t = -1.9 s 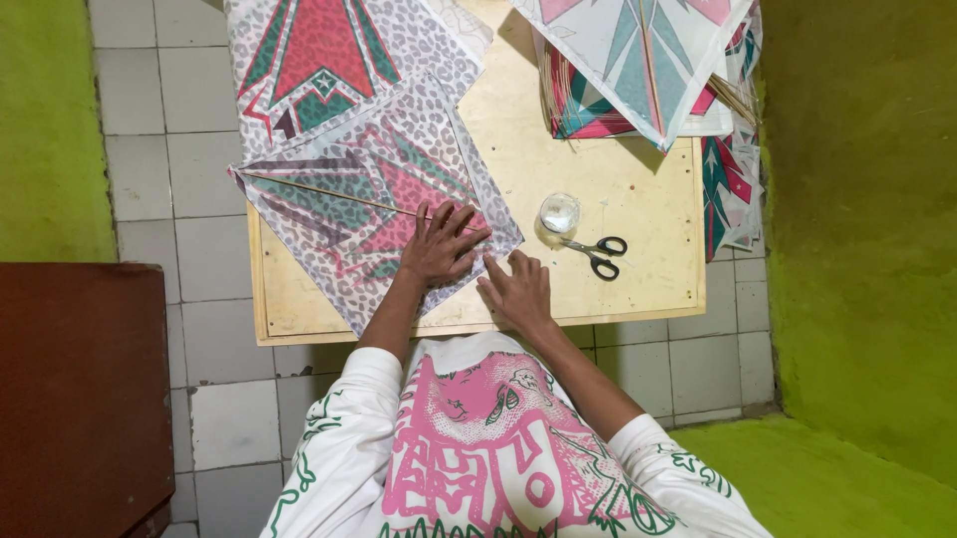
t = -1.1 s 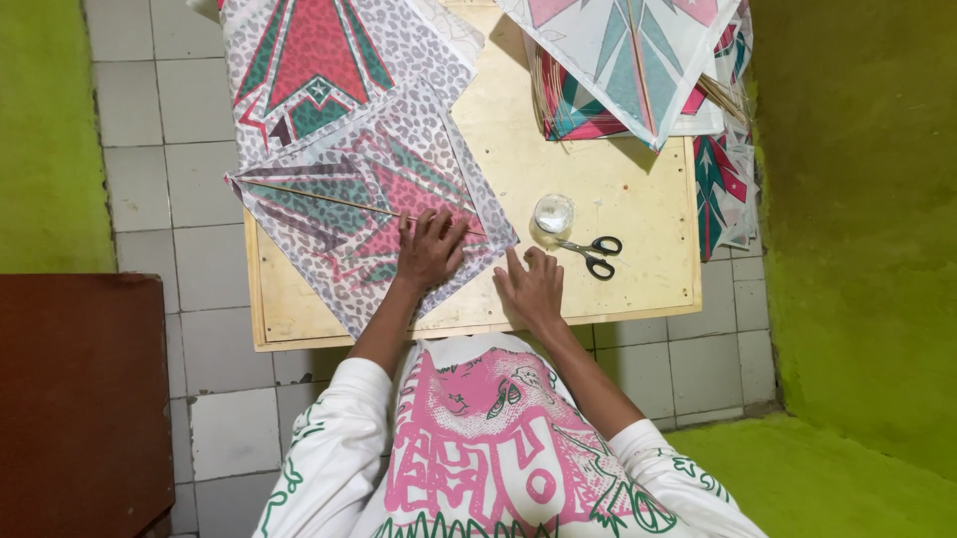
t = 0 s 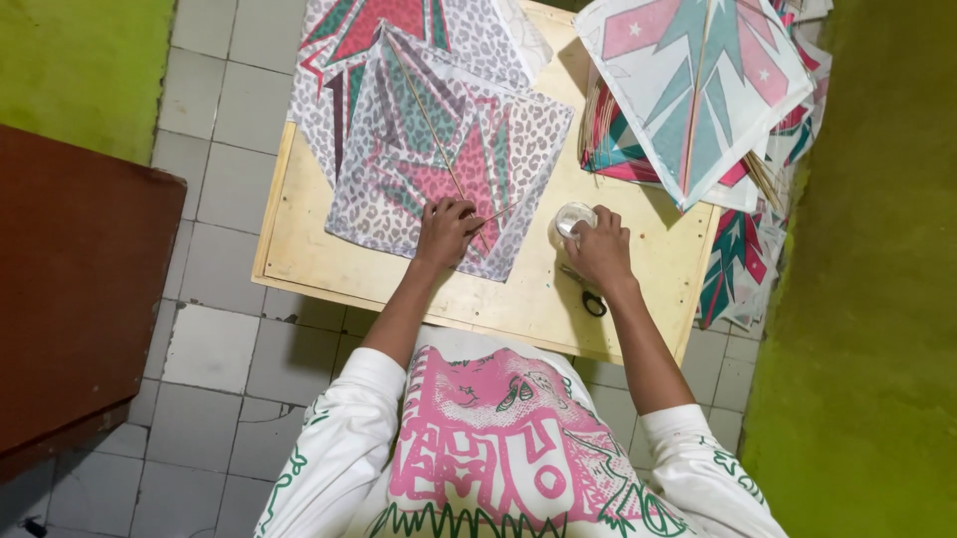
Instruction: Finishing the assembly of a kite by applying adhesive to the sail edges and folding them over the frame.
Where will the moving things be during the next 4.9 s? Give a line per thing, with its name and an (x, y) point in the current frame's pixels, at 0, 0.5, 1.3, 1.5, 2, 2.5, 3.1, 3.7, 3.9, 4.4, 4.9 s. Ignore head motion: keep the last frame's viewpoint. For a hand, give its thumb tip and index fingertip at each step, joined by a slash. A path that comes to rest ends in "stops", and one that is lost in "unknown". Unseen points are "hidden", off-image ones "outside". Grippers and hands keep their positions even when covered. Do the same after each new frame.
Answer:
leopard-print kite with red and green star: (444, 157) (440, 162) (422, 180) stops
left hand: (477, 232)/(482, 224) (484, 234)/(483, 222) (486, 234)/(481, 218) (486, 231)/(480, 218) (482, 225)/(480, 216) (480, 225)/(480, 216) (498, 231)/(482, 217) (505, 238)/(479, 215) stops
right hand: (570, 241)/(575, 233) (576, 237)/(584, 231) (499, 285)/(499, 258) (498, 285)/(499, 262) (497, 284)/(499, 265) (498, 274)/(499, 251) (494, 277)/(497, 252) (495, 277)/(502, 254) (487, 281)/(493, 257) (490, 271)/(495, 250) (494, 268)/(495, 248)

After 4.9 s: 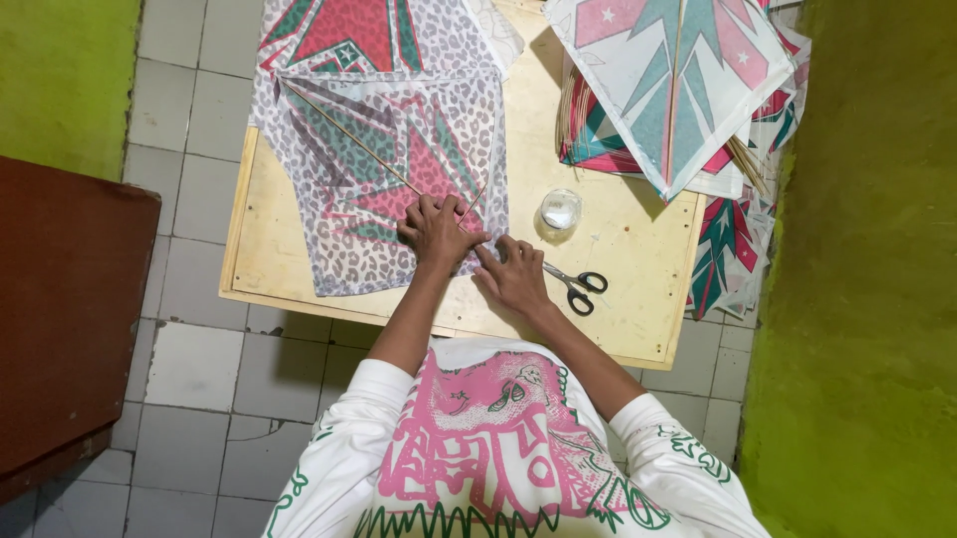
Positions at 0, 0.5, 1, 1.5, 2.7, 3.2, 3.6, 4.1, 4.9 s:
leopard-print kite with red and green star: (398, 181) (399, 180) (398, 180) (400, 179) (416, 176) stops
left hand: (486, 237)/(458, 216) (486, 237)/(458, 215) (484, 238)/(458, 216) (486, 238)/(458, 215) (477, 232)/(461, 230) (475, 235)/(460, 229) (473, 234)/(462, 228) (470, 235)/(462, 226) (487, 266)/(492, 229)
right hand: (477, 270)/(477, 249) (478, 286)/(475, 267) (484, 290)/(478, 269) (496, 282)/(494, 260) (555, 231)/(566, 217) (494, 286)/(489, 262) (485, 282)/(484, 256) stops

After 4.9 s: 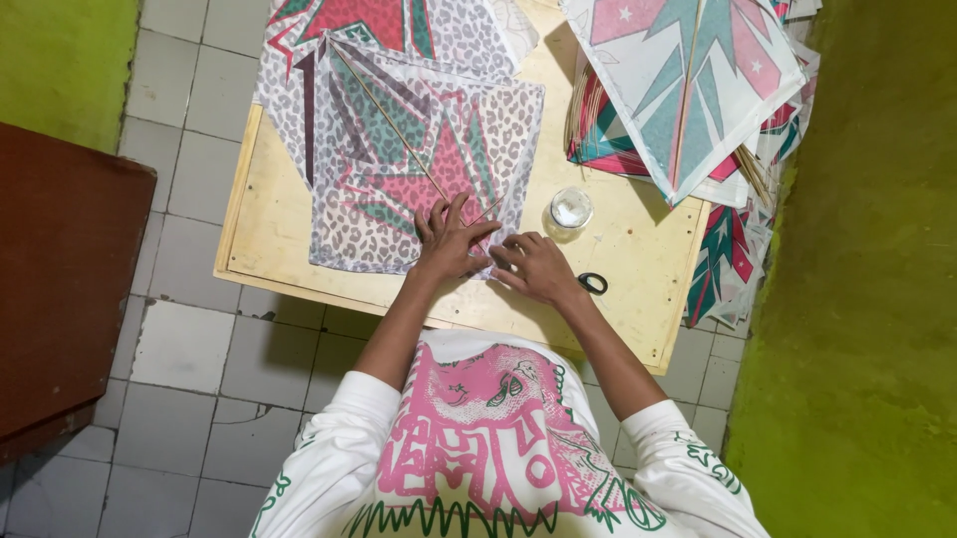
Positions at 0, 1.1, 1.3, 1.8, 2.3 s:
right hand: (493, 274)/(490, 251) (483, 272)/(488, 237) (486, 275)/(493, 249) (487, 271)/(495, 245) (516, 256)/(519, 233)

